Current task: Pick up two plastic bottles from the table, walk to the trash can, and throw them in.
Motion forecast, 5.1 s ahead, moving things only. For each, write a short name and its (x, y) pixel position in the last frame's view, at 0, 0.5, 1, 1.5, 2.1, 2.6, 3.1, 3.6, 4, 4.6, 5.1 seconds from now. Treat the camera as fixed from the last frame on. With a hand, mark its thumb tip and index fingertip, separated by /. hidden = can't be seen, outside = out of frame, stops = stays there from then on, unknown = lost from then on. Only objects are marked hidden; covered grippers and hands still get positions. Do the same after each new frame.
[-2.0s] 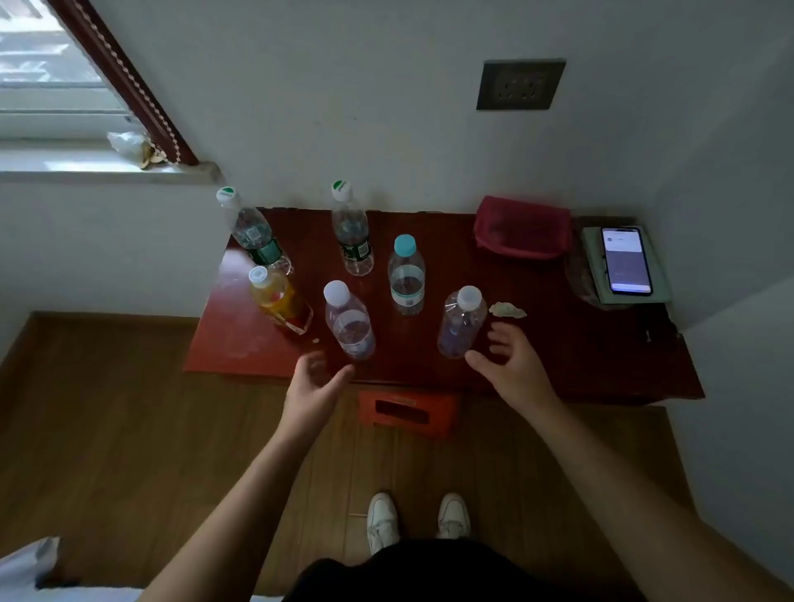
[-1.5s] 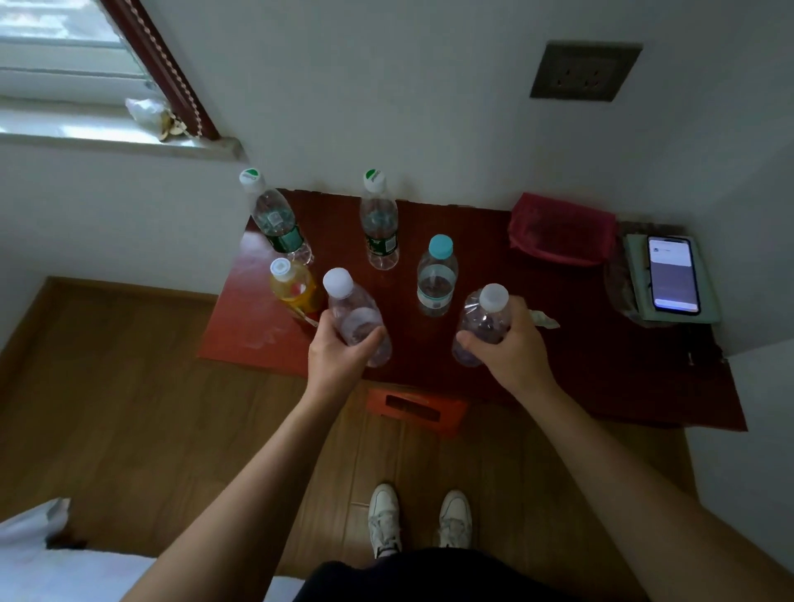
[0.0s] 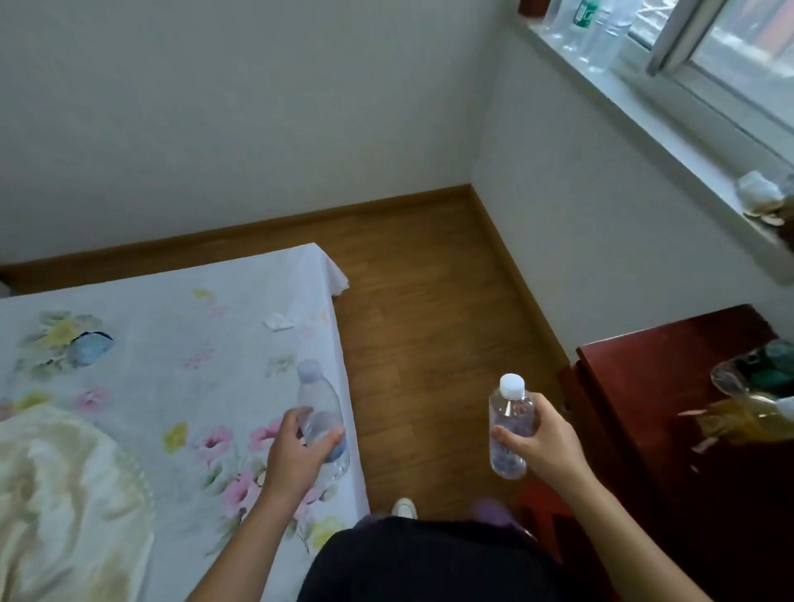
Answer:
clear bottle with pale blue label and white cap: (321, 420) (347, 291) (288, 227) (284, 135) (231, 130) (183, 177) (76, 163) outside outside outside outside
short clear bottle with white cap: (510, 428) (506, 313) (396, 174) (370, 123) (293, 82) (181, 99) (135, 106) (10, 130) outside outside outside
left hand: (341, 427)/(315, 408) (364, 292)/(341, 279) (302, 221)/(279, 221) (296, 129)/(279, 128) (241, 116)/(230, 138) (184, 161)/(177, 186) (79, 143)/(68, 173) outside outside outside outside
right hand: (489, 434)/(507, 406) (491, 315)/(504, 299) (385, 178)/(391, 162) (361, 124)/(368, 115) (285, 81)/(287, 81) (178, 99)/(169, 100) (131, 110)/(126, 106) (4, 130)/outside outside outside outside

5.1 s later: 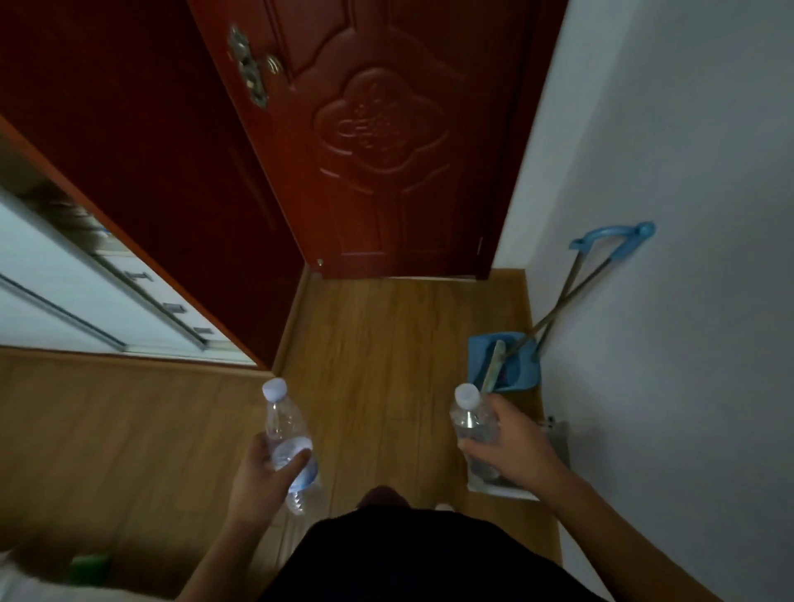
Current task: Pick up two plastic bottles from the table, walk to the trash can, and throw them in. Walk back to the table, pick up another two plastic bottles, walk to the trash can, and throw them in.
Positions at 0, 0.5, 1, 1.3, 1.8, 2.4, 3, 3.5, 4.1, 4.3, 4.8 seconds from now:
clear bottle with pale blue label and white cap: (292, 449) (376, 303) (480, 311) (502, 344) (485, 397) (515, 408) (515, 444) (524, 444) hidden hidden hidden
short clear bottle with white cap: (478, 434) (516, 364) (517, 426) (502, 443) (496, 452) (526, 458) (516, 471) (503, 453) (503, 453) hidden hidden
left hand: (309, 452)/(286, 446) (386, 312)/(376, 301) (480, 318)/(489, 307) (502, 352)/(515, 340) (485, 405)/(495, 394) (510, 418)/(524, 405) (505, 455)/(521, 444) (504, 431)/(508, 427) (495, 386)/(488, 388) (506, 371)/(497, 376) (506, 418)/(494, 418)
right hand: (458, 442)/(469, 400) (503, 358)/(518, 349) (507, 400)/(535, 425) (498, 417)/(521, 444) (498, 435)/(512, 454) (525, 444)/(543, 464) (509, 455)/(526, 473) (504, 468)/(508, 474) (478, 507)/(479, 518) (459, 517)/(462, 531) (345, 554)/(343, 559)

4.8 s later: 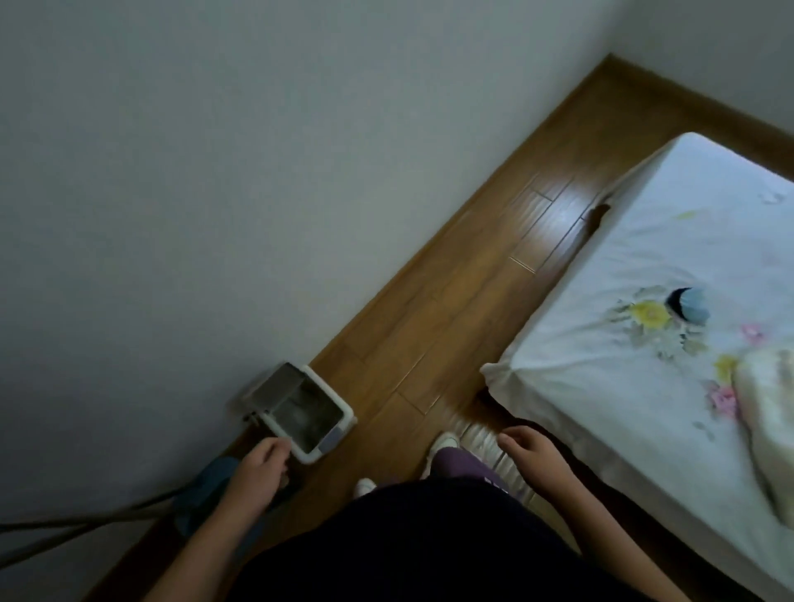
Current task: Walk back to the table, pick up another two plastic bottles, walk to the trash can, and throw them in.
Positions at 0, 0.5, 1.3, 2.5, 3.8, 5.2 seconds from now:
left hand: (286, 439)/(296, 448) (349, 339)/(358, 349) (495, 134)/(493, 146) (605, 26)/(601, 34) outside outside
right hand: (496, 437)/(498, 435) (544, 359)/(541, 362) (610, 257)/(605, 262) (717, 89)/(712, 90) outside outside

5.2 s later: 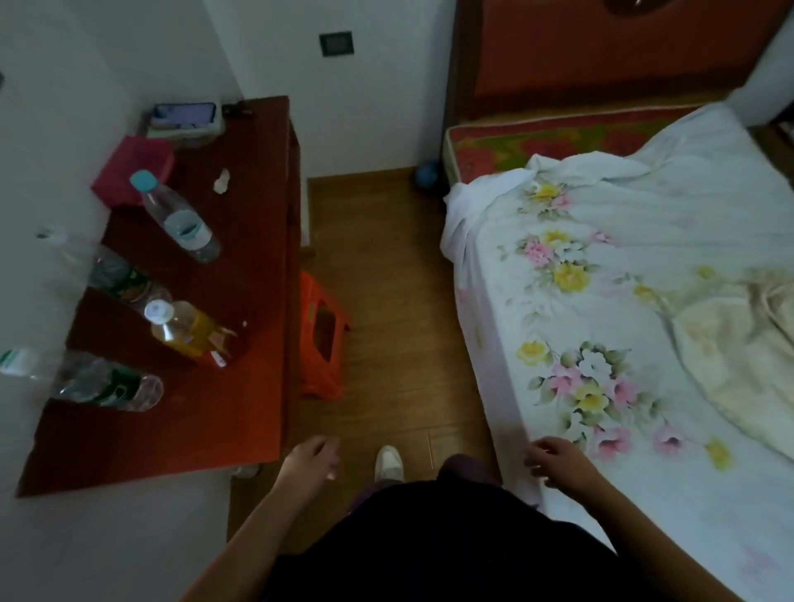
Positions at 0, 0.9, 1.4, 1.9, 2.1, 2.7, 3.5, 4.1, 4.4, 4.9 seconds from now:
clear bottle with green label and green-white cap: (93, 380) (93, 380) (93, 380) (93, 380) (90, 383) outside (635, 563) outside outside outside
tea bottle with yellow and red label: (192, 333) (192, 333) (192, 333) (195, 330) (197, 330) (123, 375) (349, 565) outside outside outside
left hand: (334, 442)/(339, 461) (248, 408)/(264, 410) (139, 422)/(139, 430) (124, 366)/(67, 392) (118, 366)/(84, 384) (160, 549)/(155, 595) (606, 551)/(628, 553) outside outside outside
right hand: (531, 457)/(533, 471) (320, 264)/(315, 260) (222, 309)/(207, 291) (191, 342)/(166, 303) (193, 347)/(168, 310) (138, 378)/(98, 368) (377, 574)/(346, 599) outside outside outside

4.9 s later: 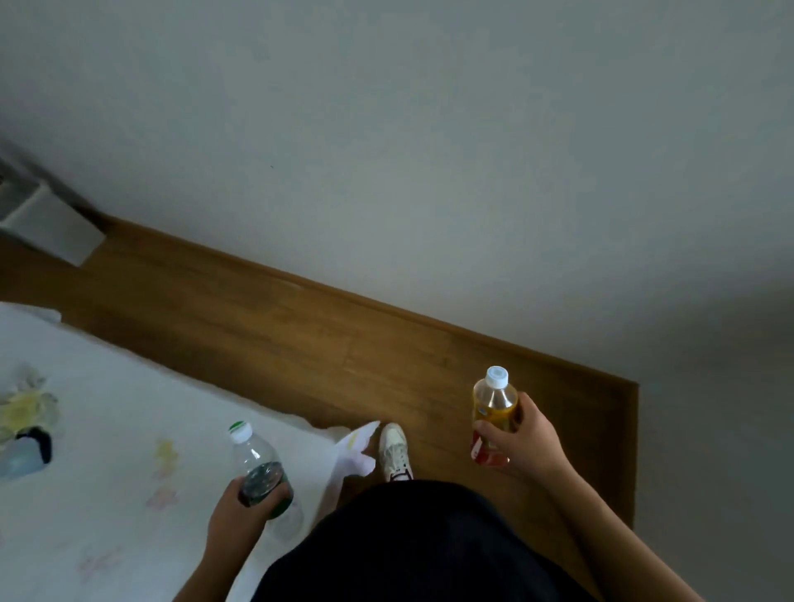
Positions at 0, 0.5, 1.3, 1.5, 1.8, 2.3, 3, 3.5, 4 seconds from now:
clear bottle with green label and green-white cap: (266, 479) (290, 284) (169, 383) (114, 353) (22, 282) outside outside outside outside
tea bottle with yellow and red label: (494, 418) (486, 295) (236, 198) (210, 193) (190, 177) (39, 144) outside outside outside
left hand: (289, 489)/(272, 491) (312, 286)/(292, 281) (172, 344)/(185, 379) (117, 314)/(129, 350) (28, 248)/(29, 281) outside outside outside outside
right hand: (474, 426)/(495, 405) (468, 295)/(488, 284) (223, 199)/(222, 188) (194, 195)/(197, 184) (174, 180)/(177, 169) (18, 144)/(23, 138) outside outside outside

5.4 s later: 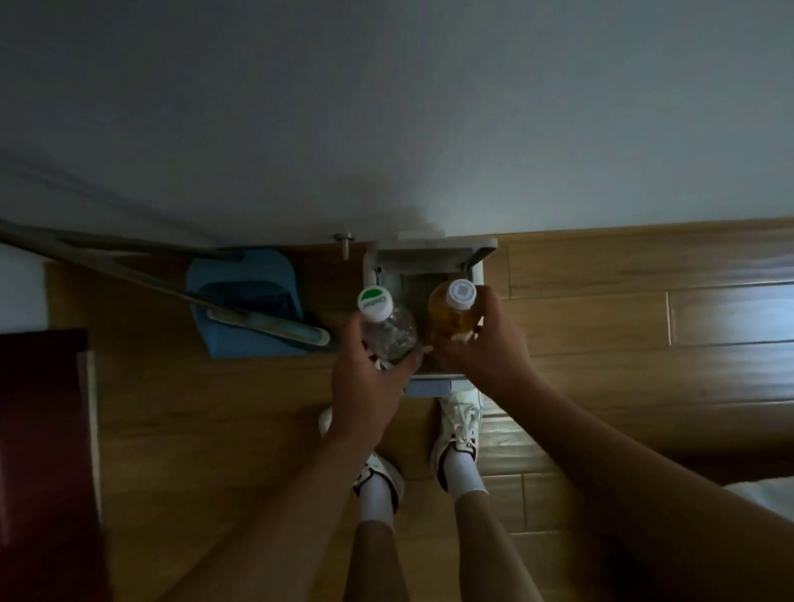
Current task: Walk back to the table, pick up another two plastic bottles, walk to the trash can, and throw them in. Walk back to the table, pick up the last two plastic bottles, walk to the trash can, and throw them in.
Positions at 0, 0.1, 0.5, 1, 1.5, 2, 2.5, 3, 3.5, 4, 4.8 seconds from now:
clear bottle with green label and green-white cap: (388, 330) (401, 329) (399, 322) (423, 324) (423, 324) hidden hidden hidden hidden hidden hidden
left hand: (425, 353)/(375, 310) (432, 352)/(389, 315) (426, 337)/(393, 305) (383, 374)/(377, 371) (409, 517)/(398, 484) outside outside outside outside outside outside
right hand: (426, 338)/(457, 298) (426, 335)/(454, 299) (439, 330)/(452, 311) (490, 395)/(498, 377) outside outside outside outside unknown

